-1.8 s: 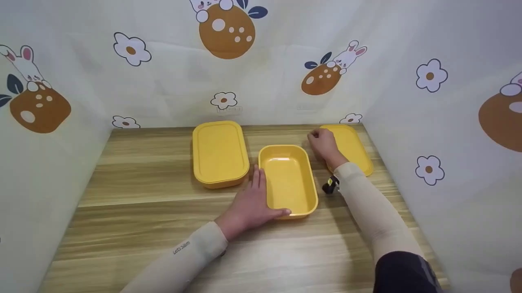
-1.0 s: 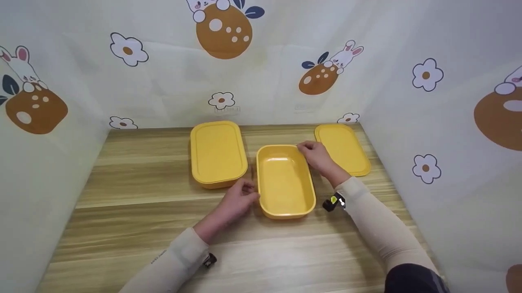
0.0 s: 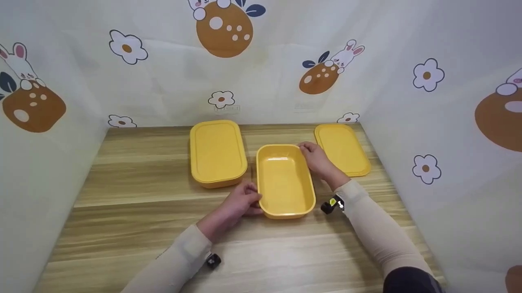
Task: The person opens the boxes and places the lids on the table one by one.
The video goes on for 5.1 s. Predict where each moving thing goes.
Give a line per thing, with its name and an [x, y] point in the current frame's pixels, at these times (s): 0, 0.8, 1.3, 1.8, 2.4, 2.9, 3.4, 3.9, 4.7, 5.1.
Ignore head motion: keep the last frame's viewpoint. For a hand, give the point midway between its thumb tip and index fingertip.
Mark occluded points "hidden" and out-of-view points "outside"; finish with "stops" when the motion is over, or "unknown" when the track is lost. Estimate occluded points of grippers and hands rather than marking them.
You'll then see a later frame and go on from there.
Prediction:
open yellow box: [285, 181] [286, 181] [285, 180] [285, 177] [288, 173] [291, 167] [293, 160] [296, 154] [299, 148] [300, 145]
left hand: [257, 196] [257, 196] [257, 193] [256, 183] [259, 177] [261, 172] [265, 164] [268, 159] [272, 152] [273, 150]
right hand: [295, 150] [296, 150] [296, 151] [297, 150] [299, 148] [303, 142] [307, 137] [309, 132] [312, 126] [313, 124]

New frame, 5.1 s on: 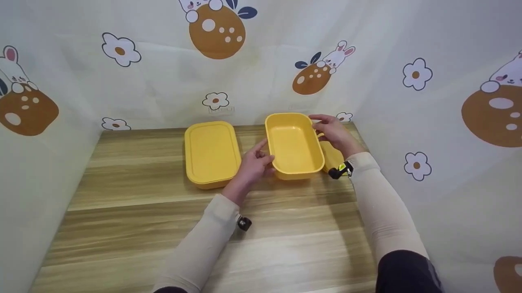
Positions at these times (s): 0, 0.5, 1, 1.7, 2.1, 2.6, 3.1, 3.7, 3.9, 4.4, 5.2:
left hand: [268, 150] [270, 145] [271, 144] [273, 146] [273, 149] [274, 149] [274, 148] [275, 149] [275, 150] [276, 150] [276, 168]
right hand: [307, 124] [309, 121] [310, 119] [312, 122] [311, 127] [312, 128] [313, 128] [313, 129] [313, 129] [313, 130] [319, 131]

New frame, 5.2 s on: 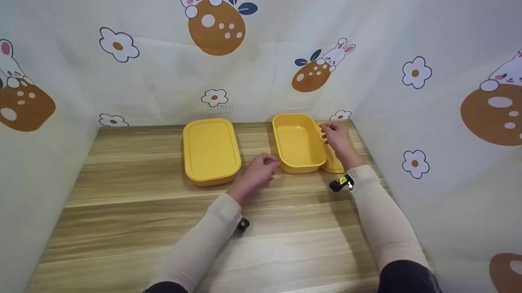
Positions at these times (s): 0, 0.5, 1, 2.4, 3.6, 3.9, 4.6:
left hand: [275, 165] [260, 178] [238, 187] [203, 157] [178, 133] [182, 129] [186, 130]
right hand: [318, 129] [298, 154] [283, 174] [254, 167] [238, 160] [234, 159] [231, 158]

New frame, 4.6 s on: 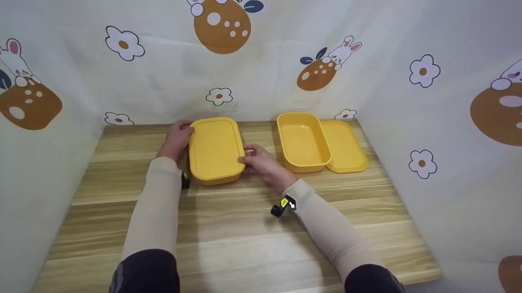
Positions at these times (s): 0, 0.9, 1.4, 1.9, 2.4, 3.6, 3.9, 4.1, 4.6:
yellow box with lid: [216, 150] [217, 150] [224, 150] [233, 154] [248, 167] [259, 178] stops
left hand: [190, 128] [190, 128] [197, 125] [206, 128] [221, 141] [232, 151] stops
right hand: [236, 157] [236, 157] [245, 157] [253, 163] [269, 176] [282, 190] stops

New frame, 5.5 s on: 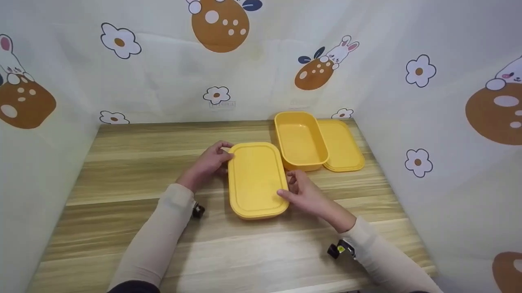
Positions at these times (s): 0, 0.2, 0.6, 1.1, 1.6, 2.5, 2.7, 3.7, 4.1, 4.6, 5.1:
left hand: [232, 154] [231, 154] [231, 154] [231, 154] [231, 155] [241, 150] [243, 150] [242, 151] [238, 153] stops
right hand: [279, 186] [274, 186] [270, 190] stops

